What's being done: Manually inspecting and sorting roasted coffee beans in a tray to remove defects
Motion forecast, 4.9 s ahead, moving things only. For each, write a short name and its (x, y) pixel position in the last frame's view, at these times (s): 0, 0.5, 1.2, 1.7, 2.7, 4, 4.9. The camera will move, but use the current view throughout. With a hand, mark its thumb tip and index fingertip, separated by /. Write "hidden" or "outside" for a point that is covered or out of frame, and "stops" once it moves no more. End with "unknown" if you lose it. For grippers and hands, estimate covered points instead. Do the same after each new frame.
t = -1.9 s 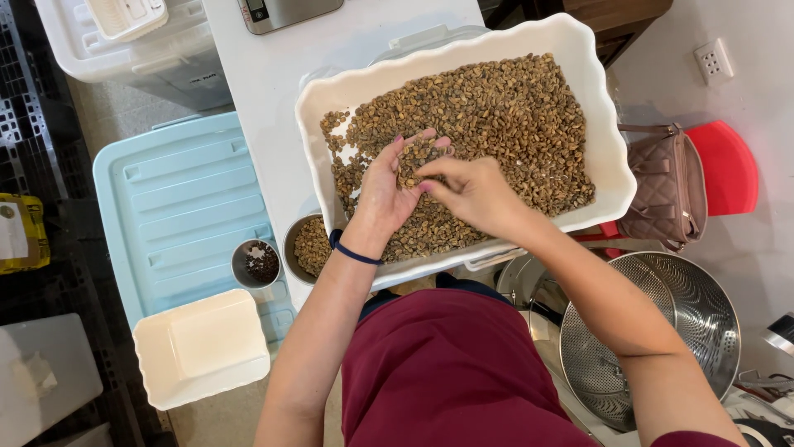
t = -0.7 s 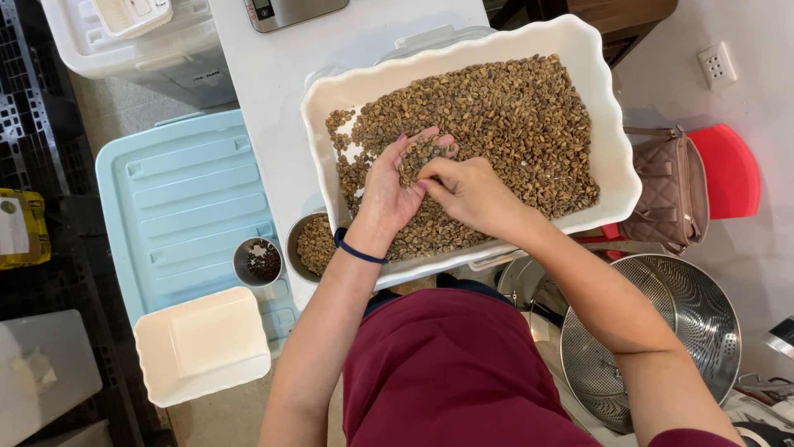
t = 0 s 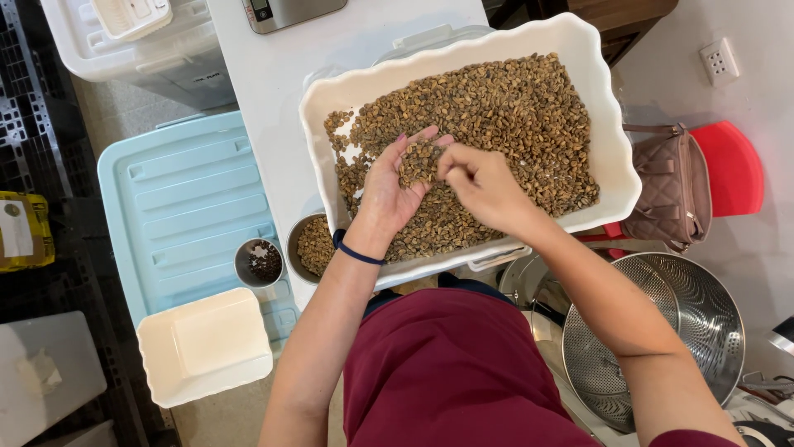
left hand: (402, 139)/(432, 128) (403, 138)/(433, 127) (417, 131)/(412, 105) (425, 132)/(419, 112) (422, 129)/(426, 117) (426, 131)/(431, 118) (428, 131)/(431, 117)
right hand: (458, 175)/(435, 182) (425, 189)/(417, 189) (512, 165)/(493, 178) (502, 144)/(487, 138) (545, 119)/(531, 134) (543, 147)/(537, 161) (540, 190)/(527, 189)

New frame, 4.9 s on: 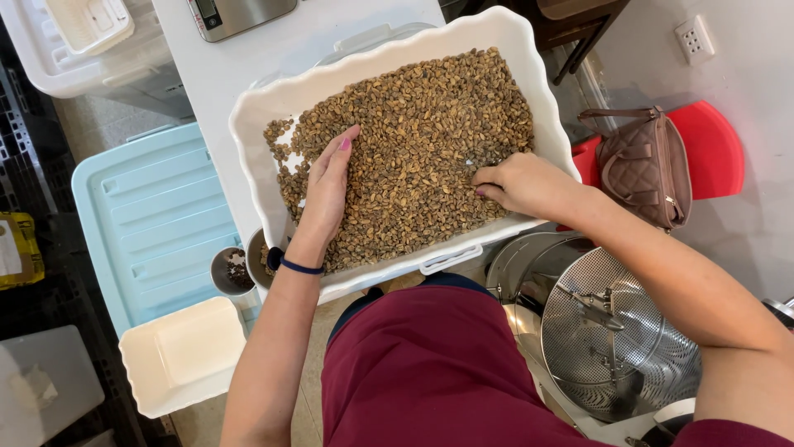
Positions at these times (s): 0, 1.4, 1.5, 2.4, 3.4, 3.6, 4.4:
left hand: (347, 139)/(358, 123) (351, 140)/(365, 132) stops
right hand: (483, 189)/(472, 189) (474, 167)/(467, 176) (472, 161)/(463, 177) (404, 165)/(392, 160) (402, 161)/(389, 156) (408, 167)/(394, 162) (396, 178)/(392, 177)

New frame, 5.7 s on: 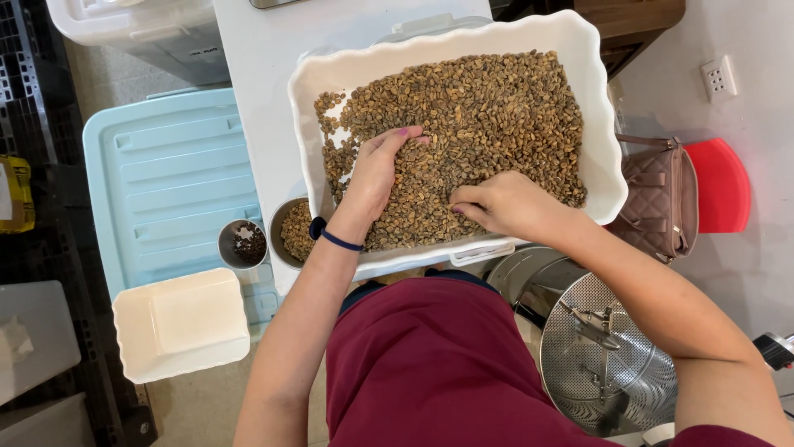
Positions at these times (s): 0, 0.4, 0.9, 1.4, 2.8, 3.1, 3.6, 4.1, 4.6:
right hand: (460, 207)/(451, 207) (457, 211)/(452, 208) (474, 182)/(463, 179) (489, 172)/(477, 172) (462, 187)/(449, 185) (469, 171)/(456, 186) (478, 170)/(473, 179) (487, 175)/(469, 190) (449, 185)/(443, 185)

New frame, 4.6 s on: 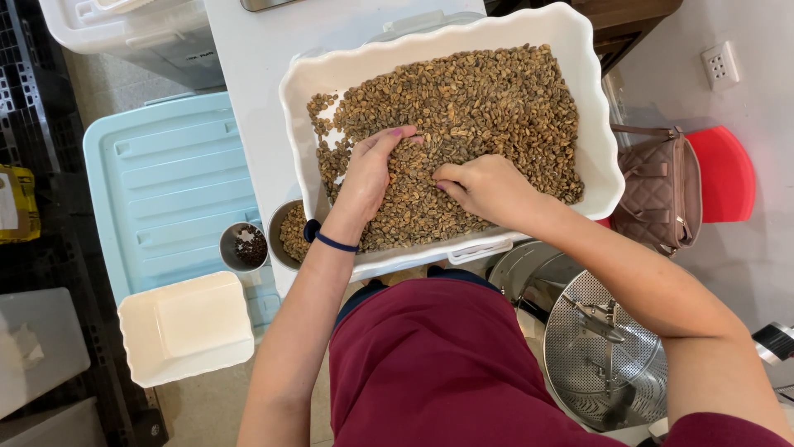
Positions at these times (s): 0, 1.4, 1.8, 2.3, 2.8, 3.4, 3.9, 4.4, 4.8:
left hand: (395, 130)/(412, 126) (355, 141)/(375, 130) (331, 138)/(357, 133) (329, 146)/(357, 122) (348, 169)/(355, 122) (397, 133)/(418, 133) (401, 134)/(422, 139) stops
right hand: (448, 183)/(441, 183) (385, 226)/(360, 232) (281, 270)/(275, 268) (276, 274)/(265, 260) (285, 325)/(268, 328) (476, 162)/(460, 153) (445, 158)/(433, 153) (443, 149)/(436, 154) (456, 146)/(446, 147)

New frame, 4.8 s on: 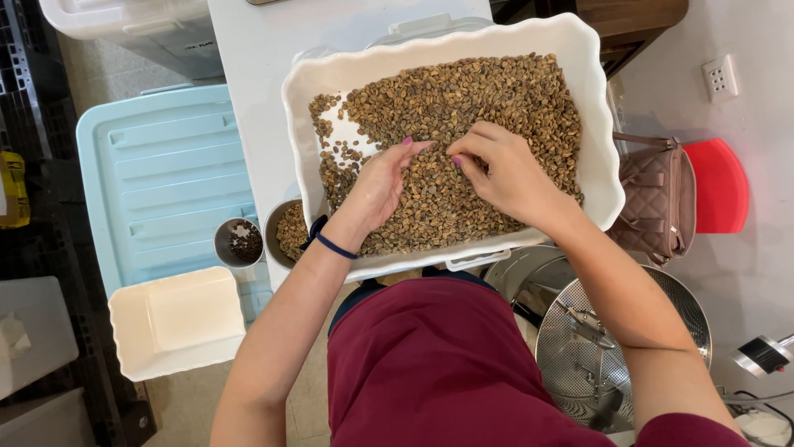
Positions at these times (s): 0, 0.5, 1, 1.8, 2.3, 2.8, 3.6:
right hand: (460, 157)/(450, 158) (438, 182)/(440, 180) (465, 157)/(458, 172) (476, 151)/(472, 163) (463, 175)/(446, 167) (466, 166)/(456, 166) (451, 182)/(441, 174)

